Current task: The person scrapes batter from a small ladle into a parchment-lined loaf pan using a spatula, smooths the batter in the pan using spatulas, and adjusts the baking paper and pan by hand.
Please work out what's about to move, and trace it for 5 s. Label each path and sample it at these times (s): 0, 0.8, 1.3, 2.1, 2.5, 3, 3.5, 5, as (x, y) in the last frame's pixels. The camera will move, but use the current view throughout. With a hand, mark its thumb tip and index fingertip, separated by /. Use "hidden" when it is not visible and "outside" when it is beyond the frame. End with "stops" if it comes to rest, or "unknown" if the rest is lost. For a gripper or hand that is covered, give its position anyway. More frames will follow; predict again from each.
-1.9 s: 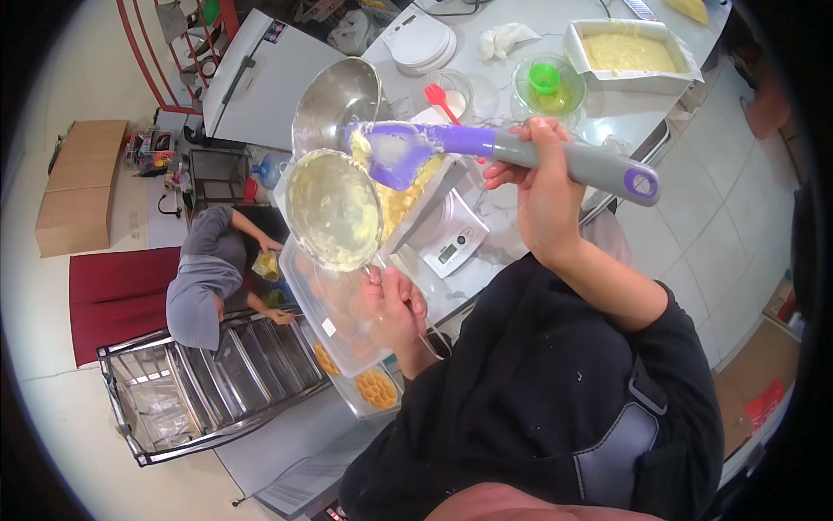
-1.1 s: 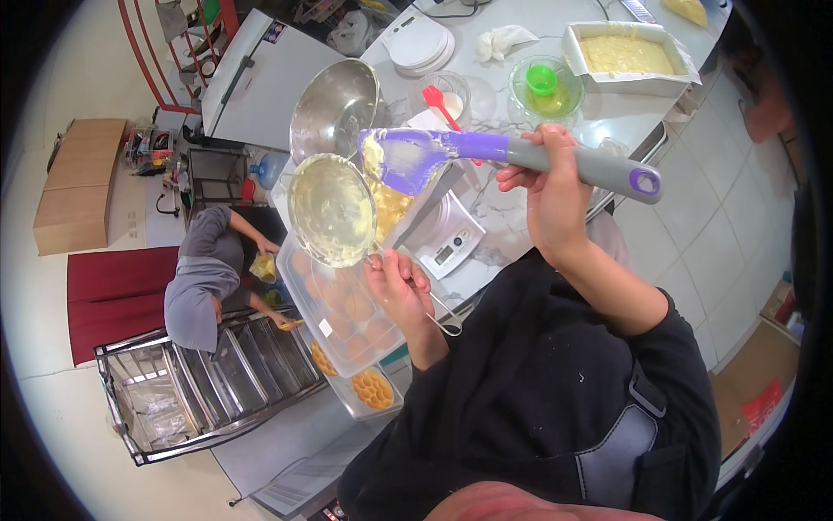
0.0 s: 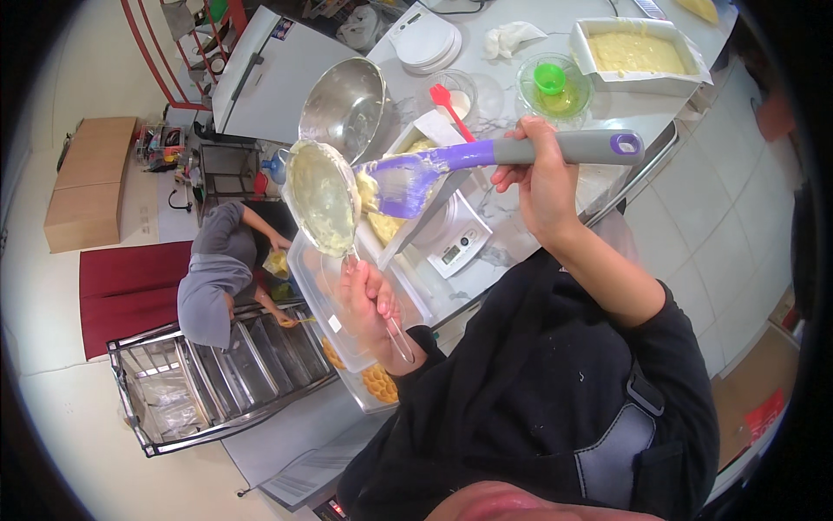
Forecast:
metal mesh strainer ladle: (324, 204) (325, 204) (322, 203) (325, 201) (331, 204) (327, 222) (334, 223) (327, 221)
purple spatula with grey handle: (484, 154) (489, 165) (487, 178) (485, 169) (477, 152) (484, 101) (466, 124) (480, 109)
left hand: (359, 265)/(357, 271) (368, 247)/(370, 259) (368, 233)/(372, 248) (364, 244)/(372, 257) (352, 277)/(351, 263) (326, 302)/(328, 270) (332, 303)/(336, 269) (335, 291)/(333, 268)
right hand: (530, 117)/(518, 133) (544, 132)/(531, 147) (544, 148)/(528, 163) (532, 137)/(521, 151) (515, 118)/(503, 134) (532, 56)/(522, 74) (499, 86)/(492, 99) (523, 67)/(514, 86)

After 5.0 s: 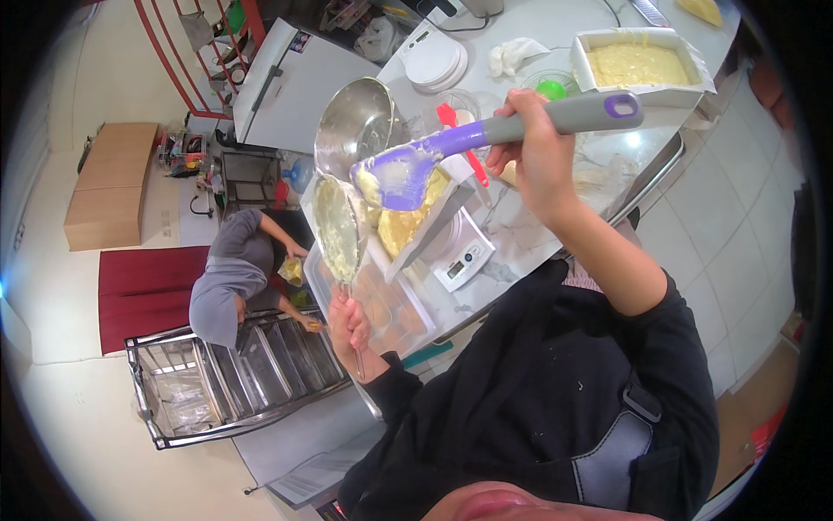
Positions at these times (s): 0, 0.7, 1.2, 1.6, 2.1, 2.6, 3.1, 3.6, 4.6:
metal mesh strainer ladle: (340, 234) (327, 239) (326, 234) (329, 216) (343, 205) (331, 197) (531, 58) (624, 26) (645, 24)
purple spatula with grey handle: (474, 135) (448, 97) (456, 108) (460, 128) (466, 145) (504, 116) (633, 50) hidden (723, 32)
left hand: (345, 300)/(345, 278) (326, 316)/(331, 295) (324, 306)/(331, 282) (329, 287)/(341, 254) (341, 282)/(352, 251) (337, 272)/(339, 254) (546, 145)/(534, 138) (650, 94)/(636, 90) (680, 93)/(667, 91)
right hand: (514, 92)/(507, 111) (489, 45)/(484, 59) (484, 65)/(480, 79) (485, 91)/(483, 102) (495, 105)/(493, 117) (561, 80)/(559, 87) (692, 38)/(692, 47) unknown

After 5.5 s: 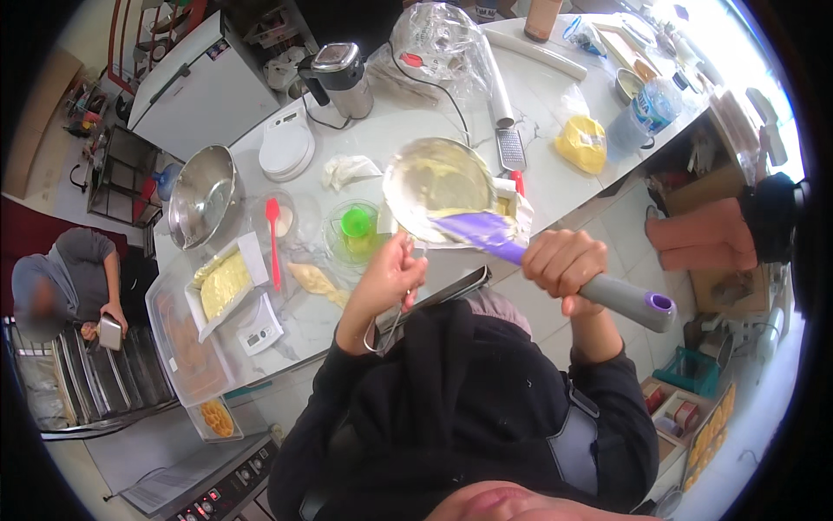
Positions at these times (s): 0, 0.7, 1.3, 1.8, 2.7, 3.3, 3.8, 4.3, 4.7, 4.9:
metal mesh strainer ladle: (437, 194) (435, 184) (445, 195) (462, 197) (447, 192) (450, 189) (451, 182) (460, 192) (434, 176) (451, 192)
purple spatula with grey handle: (531, 259) (507, 260) (523, 246) (523, 230) (520, 261) (543, 268) (547, 247) (542, 218) (518, 242) (534, 220)
left hand: (426, 262)/(418, 249) (434, 257)/(424, 245) (436, 273)/(423, 265) (451, 276)/(439, 268) (441, 270)/(430, 257) (441, 262)/(430, 254) (437, 255)/(424, 247) (449, 267)/(440, 252) (439, 256)/(426, 248) (444, 269)/(434, 258)
right hand: (576, 297)/(574, 286) (515, 306)/(523, 305) (522, 302)/(537, 295) (570, 271)/(558, 274) (509, 322)/(538, 305) (561, 338)/(570, 319) (625, 295)/(603, 287) (618, 270)/(595, 269) (593, 272)/(575, 272) (571, 277)/(568, 270)

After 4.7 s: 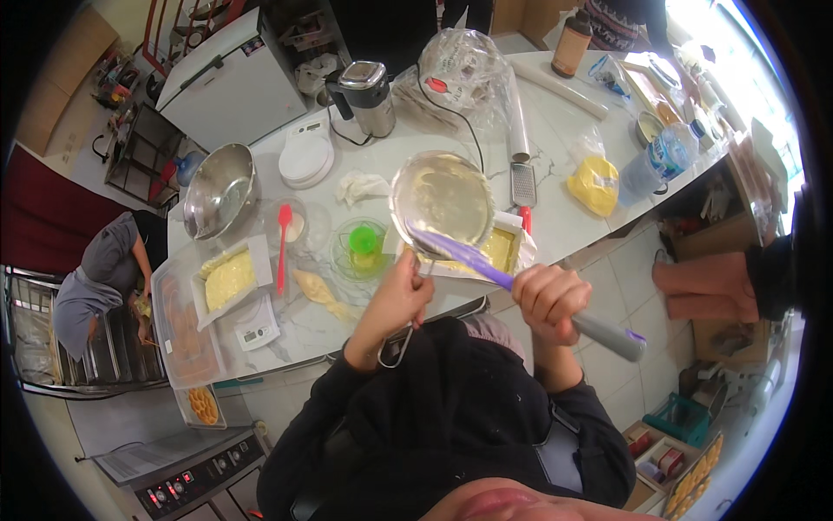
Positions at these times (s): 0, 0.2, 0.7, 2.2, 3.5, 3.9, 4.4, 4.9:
metal mesh strainer ladle: (441, 207) (456, 225) (466, 232) (428, 188) (435, 164) (419, 186) (420, 182) (426, 153)
purple spatula with grey handle: (510, 283) (527, 263) (507, 271) (530, 192) (512, 191) (535, 150) (530, 143) (521, 156)
left hand: (436, 285)/(426, 276) (440, 298)/(432, 286) (452, 298)/(445, 285) (373, 247)/(362, 239) (413, 227)/(399, 225) (344, 234)/(338, 224) (354, 226)/(346, 214) (375, 208)/(369, 201)
right hand: (577, 319)/(563, 316) (555, 322)/(556, 314) (538, 335)/(535, 316) (582, 154)/(576, 186) (568, 165)/(561, 192) (571, 108)/(577, 138) (559, 88)/(570, 120) (555, 100)/(565, 137)

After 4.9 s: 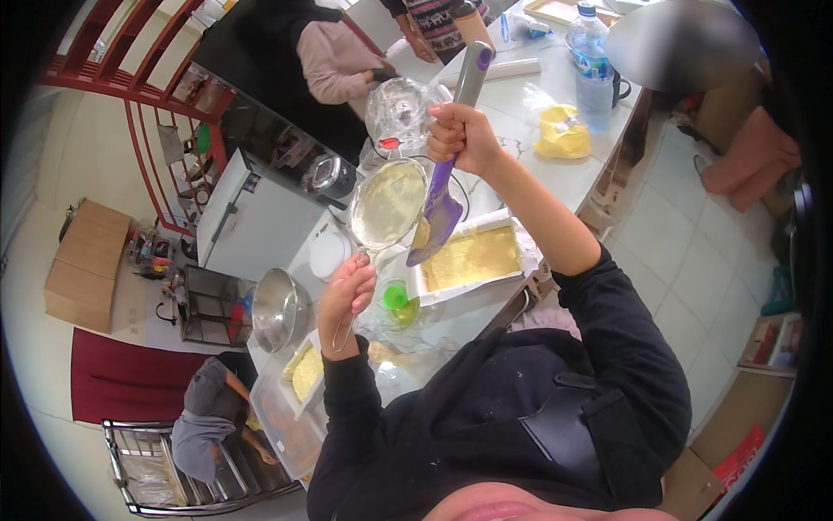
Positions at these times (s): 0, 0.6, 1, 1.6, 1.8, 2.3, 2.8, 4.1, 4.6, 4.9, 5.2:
metal mesh strainer ladle: (388, 207) (394, 245) (386, 236) (325, 227) (259, 279) (287, 314) (289, 304) stops
purple spatula with grey handle: (444, 165) (428, 138) (442, 152) (464, 174) (509, 173) (507, 203) (477, 205) (509, 250) (503, 261) (498, 254) (479, 250)
left hand: (371, 267)/(365, 265) (330, 308)/(351, 290) (329, 299)/(348, 284) (321, 278)/(317, 284) (285, 296)/(286, 304) (292, 282)/(296, 279) (350, 303)/(330, 296) (468, 295)/(449, 294) (517, 264)/(495, 229) (511, 265)/(497, 228) (480, 254)/(471, 223)
right hand: (436, 105)/(468, 124) (425, 76)/(455, 95) unknown

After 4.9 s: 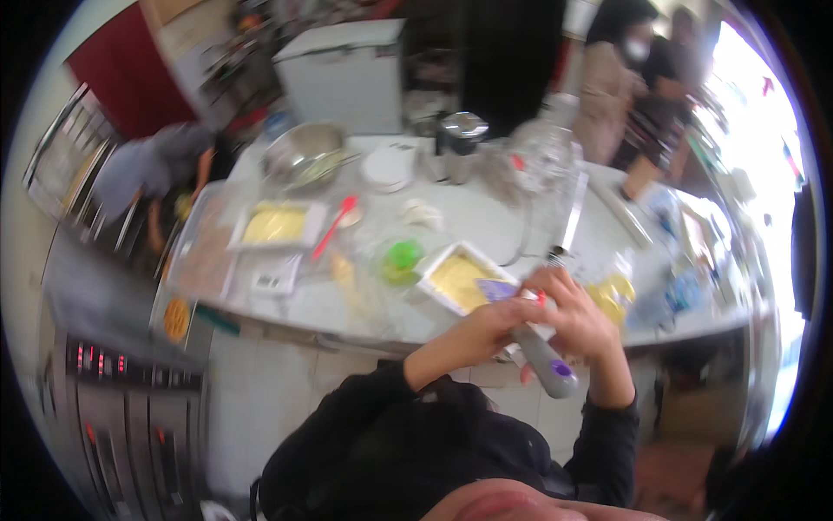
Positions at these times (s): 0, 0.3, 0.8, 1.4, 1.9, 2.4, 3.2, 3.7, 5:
purple spatula with grey handle: (523, 331) (510, 312) (485, 285) (488, 311) (490, 315) (484, 306) (482, 279) (458, 257) (445, 264)
left hand: (517, 342)/(539, 316) (505, 314)/(527, 293) (486, 296)/(499, 270) (486, 324)/(506, 304) (490, 328)/(513, 307) (483, 315)/(503, 296) (481, 287)/(488, 264) (465, 265)/(467, 248) (448, 281)/(449, 259)
right hand: (530, 344)/(516, 302) (638, 153)/(669, 129) (267, 38)/outside (555, 329)/(526, 343) (548, 354)/(527, 358) (536, 336)/(527, 331) (263, 55)/(269, 45) (243, 96)/(214, 80) (224, 83)/(199, 68)

